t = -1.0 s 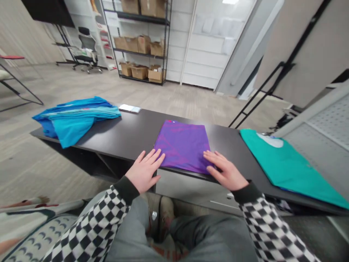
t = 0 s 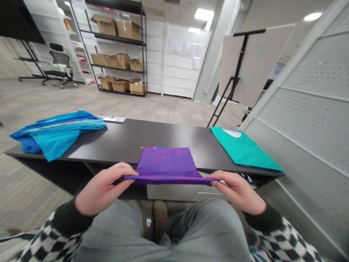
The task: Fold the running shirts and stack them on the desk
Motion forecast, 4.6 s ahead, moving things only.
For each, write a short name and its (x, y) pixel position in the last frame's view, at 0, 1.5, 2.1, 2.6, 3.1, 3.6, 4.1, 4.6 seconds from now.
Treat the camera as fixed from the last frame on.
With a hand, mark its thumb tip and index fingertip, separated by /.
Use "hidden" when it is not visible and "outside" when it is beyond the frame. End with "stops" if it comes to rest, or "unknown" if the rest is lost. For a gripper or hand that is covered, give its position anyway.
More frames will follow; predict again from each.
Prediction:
purple running shirt: (166, 164) (174, 147) (166, 149) (165, 149) (169, 143) (173, 151) (209, 194) (260, 104)
left hand: (131, 177)/(137, 176) (162, 131)/(164, 130) (151, 177)/(158, 166) (136, 166)/(145, 155) (154, 167)/(157, 156) (148, 168)/(153, 166) unknown
right hand: (213, 181)/(207, 179) (193, 125)/(192, 125) (192, 127)/(190, 126) (177, 174)/(173, 162) (187, 161)/(185, 151) (203, 171)/(199, 169) (277, 177)/(265, 178) (315, 86)/(312, 89)

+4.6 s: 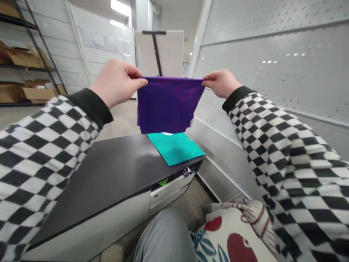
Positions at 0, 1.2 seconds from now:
purple running shirt: (168, 104) (176, 145)
left hand: (142, 75)/(135, 84) (173, 165)/(174, 166)
right hand: (199, 83)/(201, 86) (204, 154)/(202, 155)

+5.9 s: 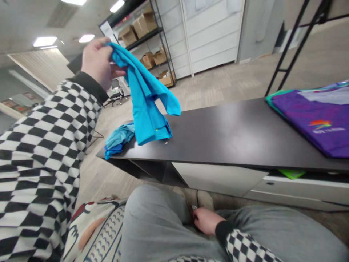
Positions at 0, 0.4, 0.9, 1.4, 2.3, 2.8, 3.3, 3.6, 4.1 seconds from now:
bright blue shirt with white calligraphy: (146, 98) (188, 130) (192, 135) (182, 136) (192, 167) (195, 180) (220, 204) (179, 202) (160, 184)
left hand: (109, 41)/(111, 45) (181, 140)/(179, 130) (198, 141)/(194, 151) (179, 135)/(185, 143) unknown
right hand: (197, 221)/(195, 222) (197, 223)/(194, 223) (199, 224)/(196, 223) (194, 164)/(203, 153) (306, 154)/(324, 182) unknown

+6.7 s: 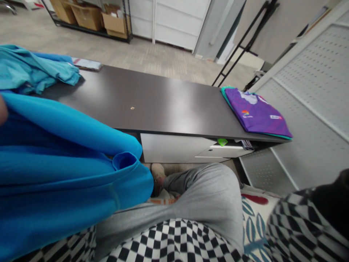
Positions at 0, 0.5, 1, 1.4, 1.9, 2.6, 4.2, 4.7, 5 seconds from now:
bright blue shirt with white calligraphy: hidden hidden (153, 166) (171, 138) (181, 138) (177, 148) (182, 176) (168, 179) (185, 209)

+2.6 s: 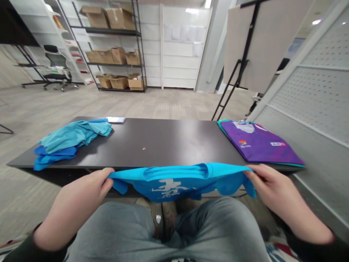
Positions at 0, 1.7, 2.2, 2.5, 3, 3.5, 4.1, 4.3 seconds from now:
bright blue shirt with white calligraphy: (177, 182) (183, 210) (170, 212) (185, 244) (176, 155) (174, 152) (169, 151) (168, 150)
left hand: (112, 176)/(113, 173) (130, 192)/(133, 188) unknown
right hand: (241, 169)/(240, 169) (255, 204)/(244, 188) (268, 196)/(262, 214) outside (202, 127)/(209, 114) (190, 156)/(192, 146) (189, 155)/(192, 145) unknown

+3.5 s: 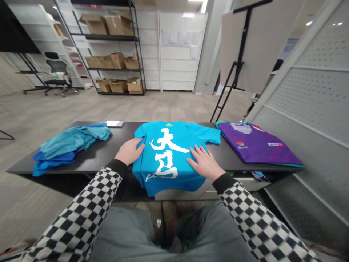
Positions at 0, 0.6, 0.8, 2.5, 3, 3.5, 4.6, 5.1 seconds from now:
bright blue shirt with white calligraphy: (172, 154) (167, 154) (166, 153) (165, 158) (162, 157) (163, 153) stops
left hand: (144, 144)/(143, 140) (125, 143)/(120, 139) (128, 145)/(133, 138) (154, 130)/(151, 125) (178, 127)/(177, 123) (201, 132)/(197, 125) (200, 134)/(195, 125) (198, 129)/(195, 119)

